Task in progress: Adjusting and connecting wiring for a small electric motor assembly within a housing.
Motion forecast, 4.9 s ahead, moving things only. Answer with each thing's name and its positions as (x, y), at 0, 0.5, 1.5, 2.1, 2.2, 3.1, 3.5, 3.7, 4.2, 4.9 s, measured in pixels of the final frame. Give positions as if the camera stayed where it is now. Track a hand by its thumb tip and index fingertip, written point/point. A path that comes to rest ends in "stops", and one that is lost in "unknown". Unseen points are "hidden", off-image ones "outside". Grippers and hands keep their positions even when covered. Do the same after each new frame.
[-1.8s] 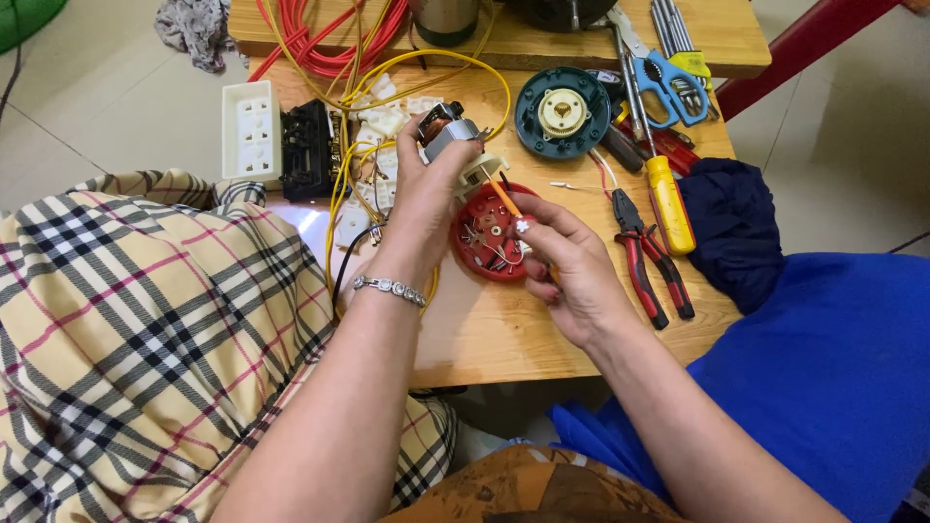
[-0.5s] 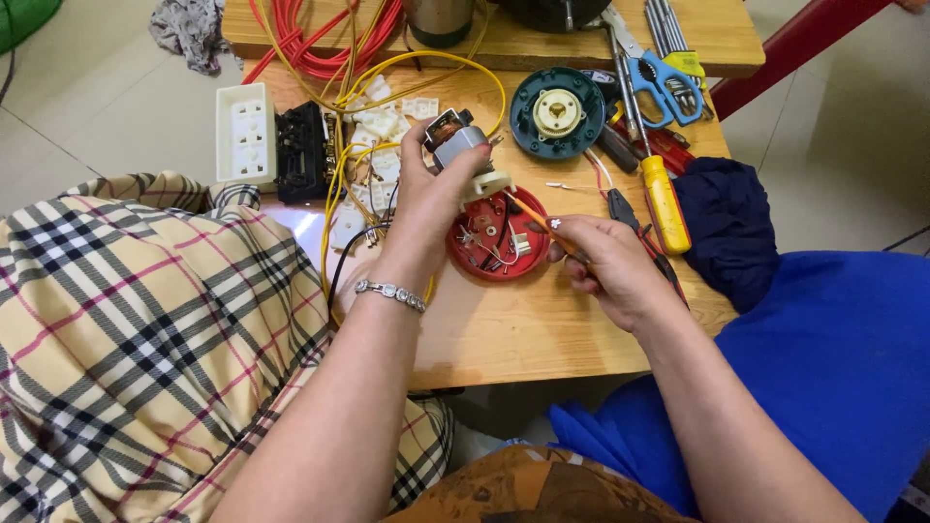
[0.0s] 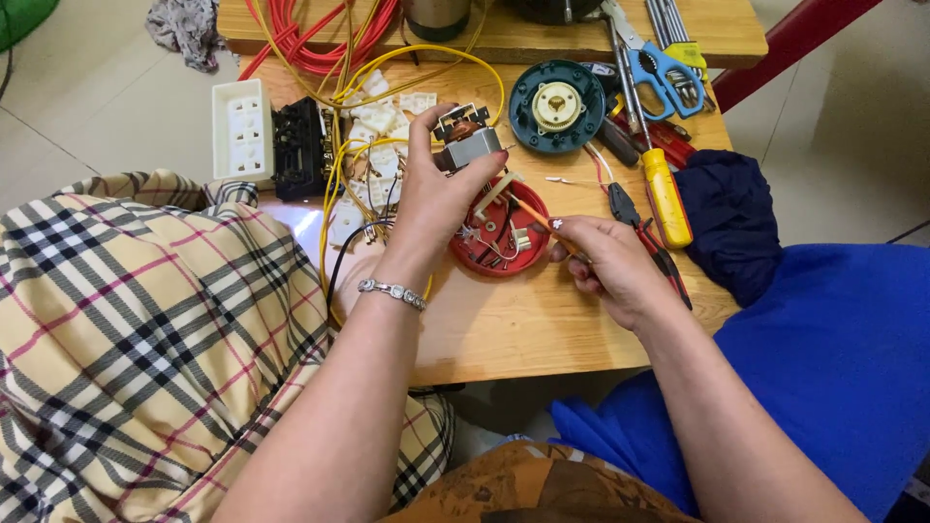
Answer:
small metal electric motor: (466, 141) (460, 137) (433, 133) (432, 131) (438, 135) (495, 149) (494, 155) (491, 158) (483, 192) (464, 182)
small orange screwdriver: (541, 219) (548, 175) (519, 175) (604, 131) (615, 136) (625, 105) (619, 109) (609, 125) (557, 170) (534, 227)
cream plastic motor mount: (493, 193) (488, 187) (487, 216) (555, 128) (561, 123) (562, 104) (556, 100) stops
left hand: (507, 154)/(453, 103) (495, 141)/(437, 103) (464, 124)/(406, 112) (460, 119)/(405, 112) (469, 124)/(413, 111) (513, 130)/(474, 133) (488, 118)/(473, 142) (472, 118)/(483, 157) (456, 159)/(493, 196) (453, 154)/(433, 160)
right hand: (555, 225)/(545, 229) (532, 198)/(536, 178) (500, 216)/(497, 189) (559, 146)/(577, 146) (565, 140)/(588, 144) (584, 106)/(603, 121) (584, 112)/(597, 129) (585, 130)/(587, 150) (555, 190)/(543, 222) (551, 259)/(536, 232)

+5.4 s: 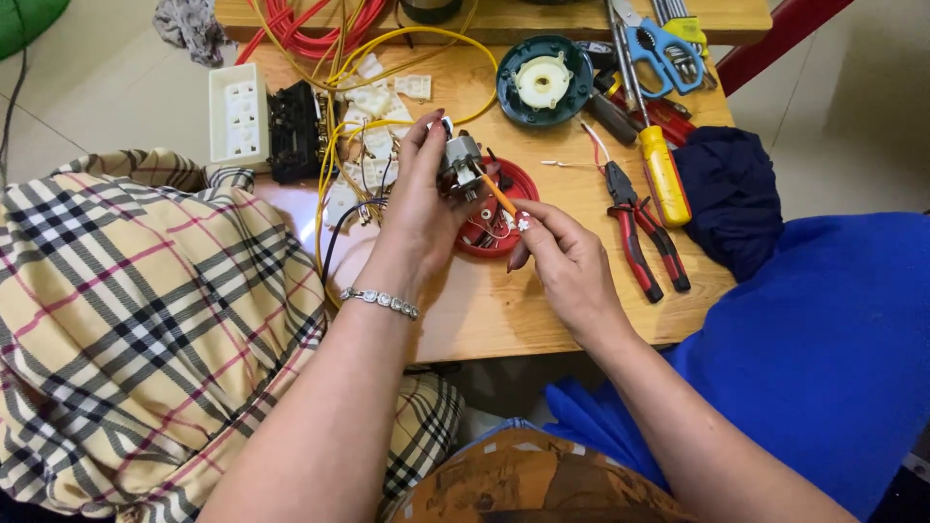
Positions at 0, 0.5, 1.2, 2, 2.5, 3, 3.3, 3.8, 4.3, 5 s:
small orange screwdriver: (503, 199) (506, 200) (511, 194) (506, 198) (516, 210) (512, 203) (512, 198) (514, 200) (517, 204) (524, 214)
left hand: (434, 119)/(434, 109) (403, 118)/(441, 98) (438, 125)/(438, 113) (447, 124)/(444, 113) (458, 121)/(449, 102) (461, 123)/(451, 108) stops
right hand: (526, 225)/(507, 204) (527, 225)/(509, 207) (529, 218)/(511, 200) (529, 214)/(505, 206) (530, 205)/(513, 215) (527, 211)/(508, 207) (525, 220)/(512, 201) (526, 222)/(519, 201) (521, 225)/(531, 209) (539, 212)/(517, 197)

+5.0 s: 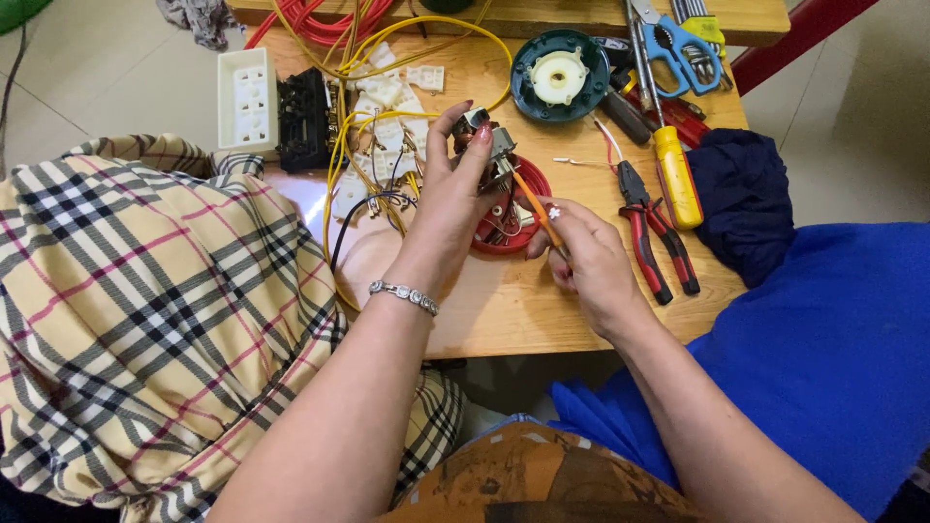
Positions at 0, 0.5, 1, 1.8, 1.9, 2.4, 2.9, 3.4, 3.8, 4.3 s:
right hand: (555, 211)/(531, 194) (540, 219)/(538, 193) (531, 236)/(536, 193) (550, 216)/(530, 203) (550, 215)/(530, 202) (549, 211)/(533, 192) (551, 213)/(536, 208) (553, 208)/(540, 209) (553, 209)/(539, 204) (543, 217)/(537, 195)

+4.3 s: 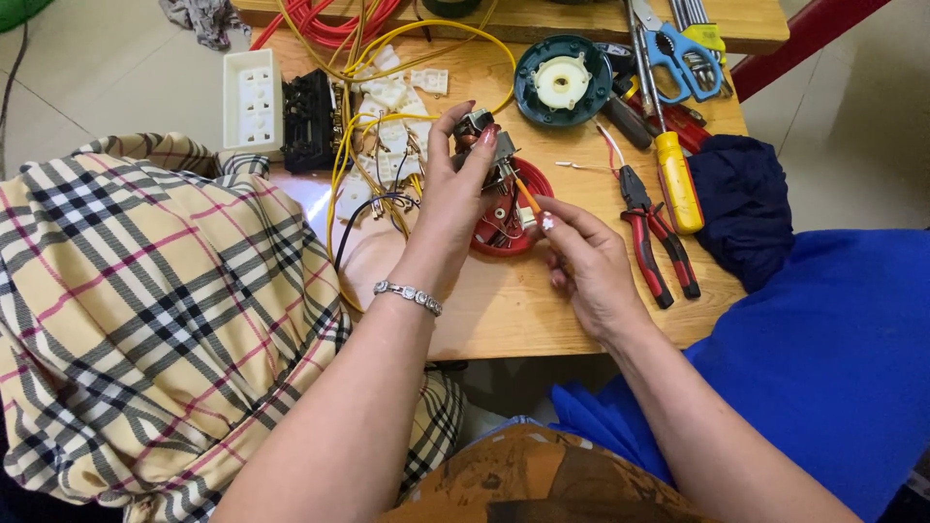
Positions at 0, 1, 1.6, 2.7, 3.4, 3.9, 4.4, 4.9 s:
left hand: (492, 127)/(469, 102) (494, 132)/(469, 104) (506, 125)/(470, 94) (510, 132)/(470, 96) (506, 134)/(468, 100) (514, 136)/(475, 103) stops
right hand: (546, 220)/(539, 198) (548, 217)/(537, 206) (540, 227)/(542, 195) (543, 230)/(545, 198) (553, 219)/(538, 209) (551, 221)/(538, 202) (535, 242)/(536, 209) (538, 235)/(539, 211)

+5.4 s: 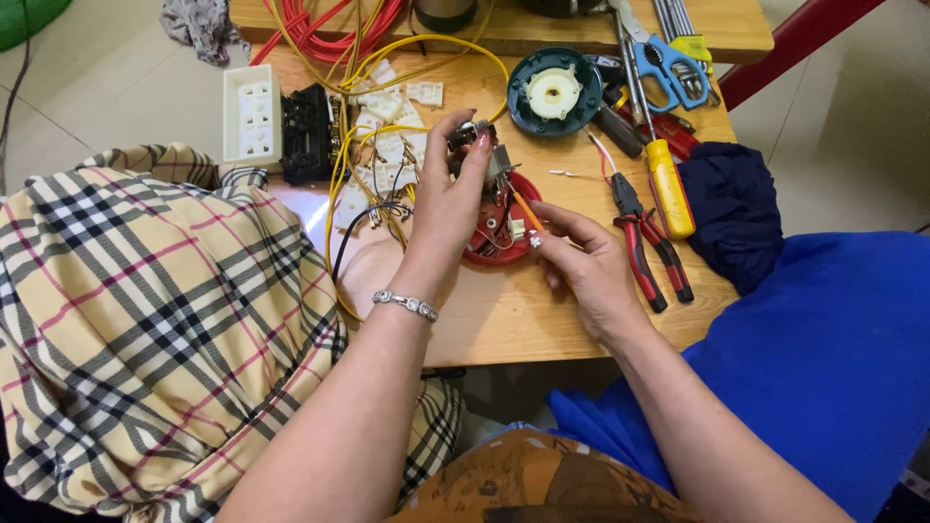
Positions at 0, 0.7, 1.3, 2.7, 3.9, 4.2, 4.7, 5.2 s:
small orange screwdriver: (532, 218) (527, 216) (529, 215) (532, 215) (558, 208) (560, 209) (562, 208) (554, 219)
left hand: (488, 135)/(471, 110) (484, 136)/(471, 116) (455, 129)/(456, 114) (454, 129)/(455, 113) (488, 135)/(487, 109) (472, 116)/(453, 108) (472, 125)/(444, 121) (442, 121)/(462, 134)
right hand: (536, 241)/(537, 209) (531, 238)/(530, 221) (529, 239)/(530, 209) (524, 243)/(533, 218) (521, 217)/(528, 212) (521, 219)/(527, 209) (529, 218)/(530, 208) (560, 201)/(531, 199)

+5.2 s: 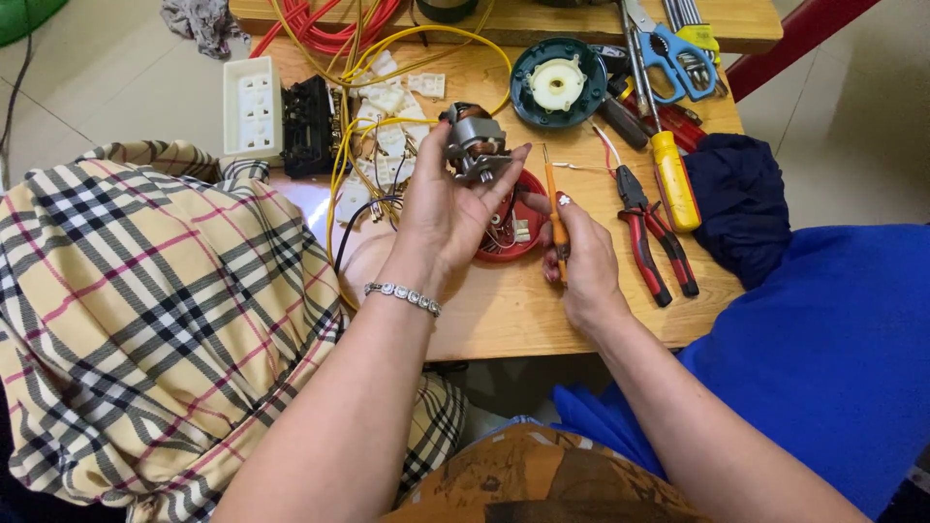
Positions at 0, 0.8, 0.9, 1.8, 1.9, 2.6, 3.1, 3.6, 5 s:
small orange screwdriver: (557, 215) (533, 196) (533, 195) (519, 194) (519, 194) (531, 213) (530, 200) stops
left hand: (442, 117)/(463, 130) (433, 111)/(451, 121) (449, 118)/(449, 128) (472, 119)/(463, 130) (474, 119)/(462, 129) (493, 125)/(470, 129) (500, 132)/(475, 132) (507, 131)/(460, 129) (495, 136)/(450, 117)
right hand: (562, 198)/(533, 196) (541, 218)/(527, 202) (541, 216)/(528, 200) (533, 212)/(518, 201) (532, 213)/(517, 203) (544, 208)/(521, 214) (545, 211)/(525, 209) (549, 214)/(537, 200) (542, 217)/(537, 202)

